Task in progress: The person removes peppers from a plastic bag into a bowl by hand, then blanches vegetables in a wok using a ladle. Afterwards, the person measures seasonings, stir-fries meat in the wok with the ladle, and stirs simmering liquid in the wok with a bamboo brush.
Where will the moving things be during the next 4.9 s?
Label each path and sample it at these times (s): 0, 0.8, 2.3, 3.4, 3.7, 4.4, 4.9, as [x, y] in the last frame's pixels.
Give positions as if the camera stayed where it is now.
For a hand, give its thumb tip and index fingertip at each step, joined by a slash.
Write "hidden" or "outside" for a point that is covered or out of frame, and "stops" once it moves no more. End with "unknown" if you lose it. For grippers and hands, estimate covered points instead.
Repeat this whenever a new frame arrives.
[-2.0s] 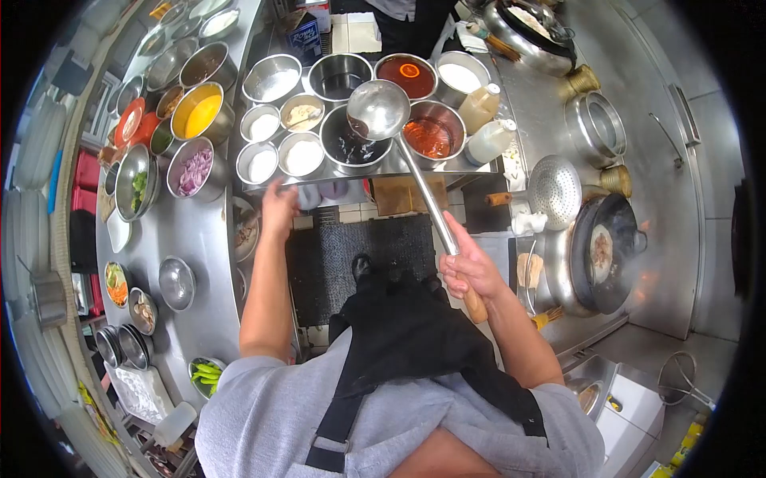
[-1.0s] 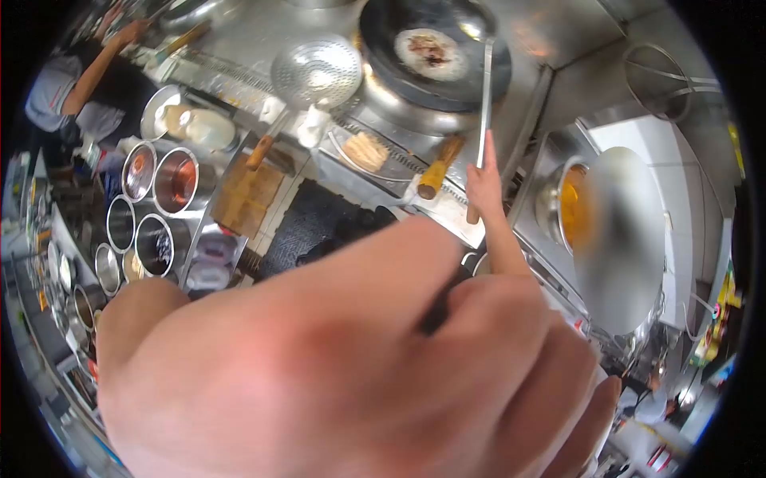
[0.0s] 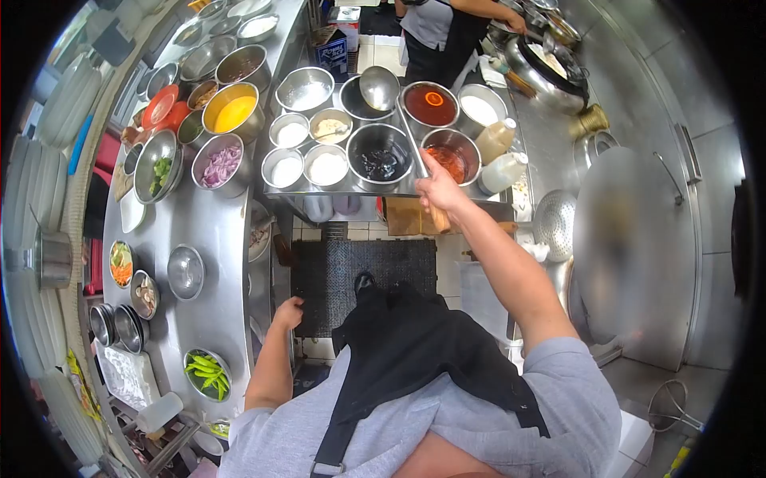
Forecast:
long steel ladle with wooden handle: [403, 129] [388, 109] [609, 326] [620, 338] stops
pale yellowish squeeze bottle: [503, 172] [503, 172] [498, 169] [627, 249] [621, 274] [621, 257] [535, 169]
left hand: [299, 313]/[303, 304] [296, 308]/[300, 295] [508, 186]/[489, 156] [617, 260]/[633, 240] [616, 272]/[636, 269] [614, 261]/[635, 249] [541, 200]/[542, 165]
right hand: [417, 187]/[422, 152] [414, 165]/[417, 134] [580, 363]/[598, 349] [586, 369]/[599, 361] [584, 376]/[595, 365] [584, 367]/[595, 357] [590, 371]/[603, 360]

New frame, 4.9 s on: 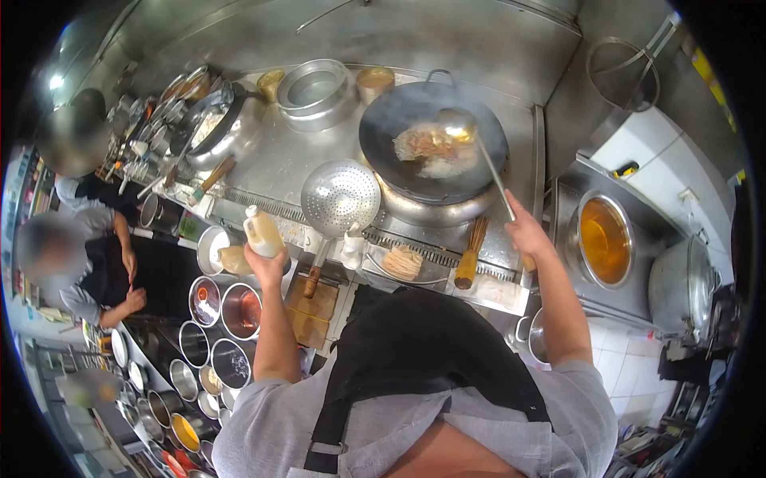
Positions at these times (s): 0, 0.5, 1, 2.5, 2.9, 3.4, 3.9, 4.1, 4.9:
long steel ladle with wooden handle: [488, 167] [437, 183] [462, 178] [509, 195] [479, 190] [472, 167] [463, 165] [452, 182] [484, 159]
pale yellowish squeeze bottle: [262, 233] [267, 267] stops
brown sauce squeeze bottle: [236, 258] [236, 258] [220, 246] [343, 113] [389, 89] [341, 118] [275, 163] [293, 150] [328, 144]
left hand: [283, 248]/[250, 238] [256, 279]/[241, 275] [204, 234]/[200, 239] [395, 102]/[393, 98] [435, 109]/[434, 112] [347, 95]/[344, 89] [289, 140]/[285, 133] [342, 131]/[340, 124] [331, 120]/[328, 114]
right hand: [505, 233]/[504, 198] [473, 247]/[468, 207] [472, 230]/[479, 200] [517, 274]/[526, 237] [489, 273]/[497, 236] [466, 225]/[479, 194] [455, 224]/[472, 194] [463, 234]/[473, 207] [472, 226]/[489, 195]

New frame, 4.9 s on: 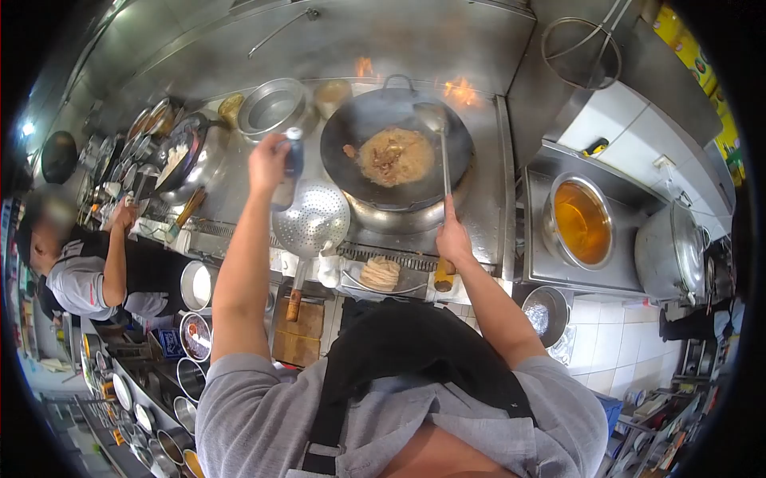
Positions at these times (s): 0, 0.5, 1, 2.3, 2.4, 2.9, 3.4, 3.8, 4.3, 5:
long steel ladle with wooden handle: [445, 161] [430, 170] [408, 183] [454, 170] [444, 181] [469, 165] [278, 102] [254, 128] [279, 129] [237, 249]
brown sauce squeeze bottle: [287, 170] [205, 256] [209, 287] [215, 300] stops
small folded white cloth: [330, 270] [330, 270] [330, 270] [330, 270] [330, 270] [330, 270] [330, 270] [330, 270] [329, 259] [206, 350]
large white towel: hidden hidden hidden [374, 318] [371, 321] [347, 320] [328, 307] hidden hidden hidden
left hand: [288, 145]/[284, 139] [188, 244]/[183, 239] [207, 299]/[196, 296] [353, 344]/[348, 341] [349, 360]/[345, 357] [329, 359]/[325, 352] [307, 390]/[302, 379] [311, 289]/[298, 272] [328, 274]/[314, 252] [193, 346]/[196, 341]
right hand: [442, 230]/[455, 196] [428, 216]/[441, 188] [477, 236]/[453, 210] [459, 212]/[464, 180] [452, 222]/[456, 194] [507, 229]/[499, 196] [286, 137]/[290, 114] [262, 138]/[266, 136] [318, 158]/[316, 133] [289, 283]/[277, 258]

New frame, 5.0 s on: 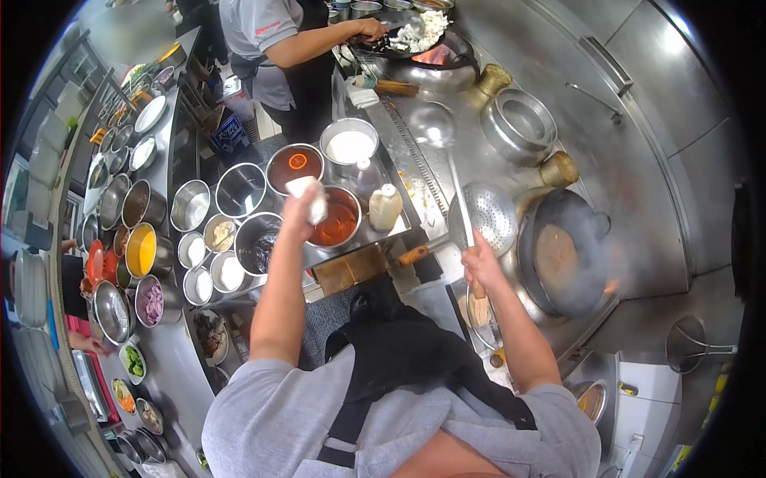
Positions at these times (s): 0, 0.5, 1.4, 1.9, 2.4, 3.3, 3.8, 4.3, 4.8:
long steel ladle with wooden handle: [456, 185] [380, 165] [406, 159] [602, 263] [582, 308] [580, 314] [586, 333] [577, 325] [578, 279]
black wok: [565, 253] [565, 253] [565, 253] [565, 253] [565, 253] [567, 254] [563, 266] [556, 273] [568, 257]
small folded white cloth: [309, 197] [342, 172] [328, 175] [362, 172] [481, 270] [529, 285] [536, 292] [513, 297] [532, 284]
left hand: [314, 184]/[316, 182] [344, 157]/[347, 163] [332, 165]/[335, 166] [372, 164]/[376, 168] [504, 268]/[504, 271] [546, 289]/[542, 291] [555, 287]/[554, 292] [532, 296]/[531, 297] [549, 283]/[544, 288]
right hand: [462, 256]/[470, 228] [425, 224]/[410, 188] [441, 230]/[435, 205] [573, 350]/[598, 317] [548, 375]/[567, 346] [556, 384]/[572, 350] [565, 410]/[582, 377] [544, 396]/[567, 367] [552, 339]/[570, 313]

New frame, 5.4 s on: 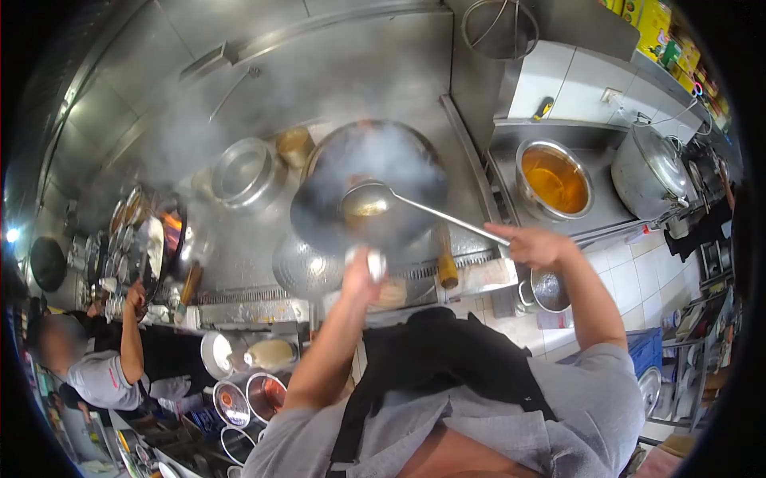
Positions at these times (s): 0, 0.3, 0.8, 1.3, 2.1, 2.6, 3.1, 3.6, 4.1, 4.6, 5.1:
long steel ladle with wooden handle: [425, 212] [412, 196] [432, 220] [569, 211] [459, 195] [398, 182] [401, 174] [403, 184] [422, 168] [437, 173] [413, 153]
black wok: [367, 191] [366, 191] [362, 194] [371, 188] [368, 197] [366, 180] [366, 195] [367, 190] [367, 183] [367, 180] [356, 178]
small folded white cloth: [371, 263] [370, 274] [366, 247] [359, 251] [377, 277] [368, 234] [360, 258] [374, 267] [369, 247] [364, 244] [361, 275]
left hand: [366, 247]/[371, 247] [372, 265]/[373, 263] [359, 232]/[367, 235] [358, 234]/[363, 240] [372, 259]/[377, 258] [365, 222]/[371, 224] [361, 248]/[365, 250] [374, 263]/[376, 260] [365, 238]/[368, 237] [364, 234]/[367, 234] [362, 264]/[358, 258]
right hand: [518, 259]/[489, 226] [473, 245]/[453, 215] [478, 314]/[477, 275] [550, 278]/[567, 249] [479, 289]/[484, 247] [442, 259]/[436, 216] [457, 250]/[447, 207] [469, 231]/[440, 201] [472, 245]/[464, 205] [462, 238]/[458, 224] [441, 250]/[443, 204]

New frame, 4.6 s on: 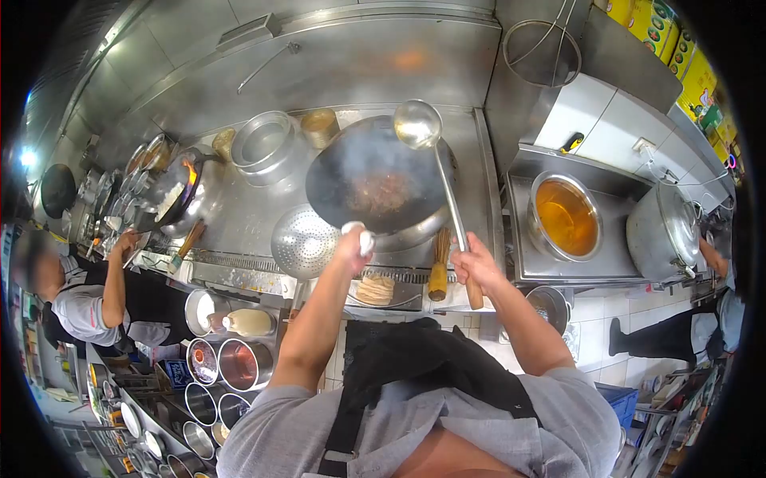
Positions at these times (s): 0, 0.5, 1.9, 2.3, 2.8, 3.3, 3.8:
long steel ladle with wooden handle: [445, 185] [421, 160] [317, 215] outside outside outside outside
small folded white cloth: [360, 238] [347, 269] [326, 385] [369, 459] outside outside outside
left hand: [363, 228]/[365, 229] [350, 258]/[348, 251] [316, 377]/[326, 373] [358, 460]/[359, 449] outside outside outside
right hand: [455, 255]/[455, 240] [428, 263]/[440, 218] [375, 236]/[353, 219] [322, 469]/[299, 468] outside outside outside

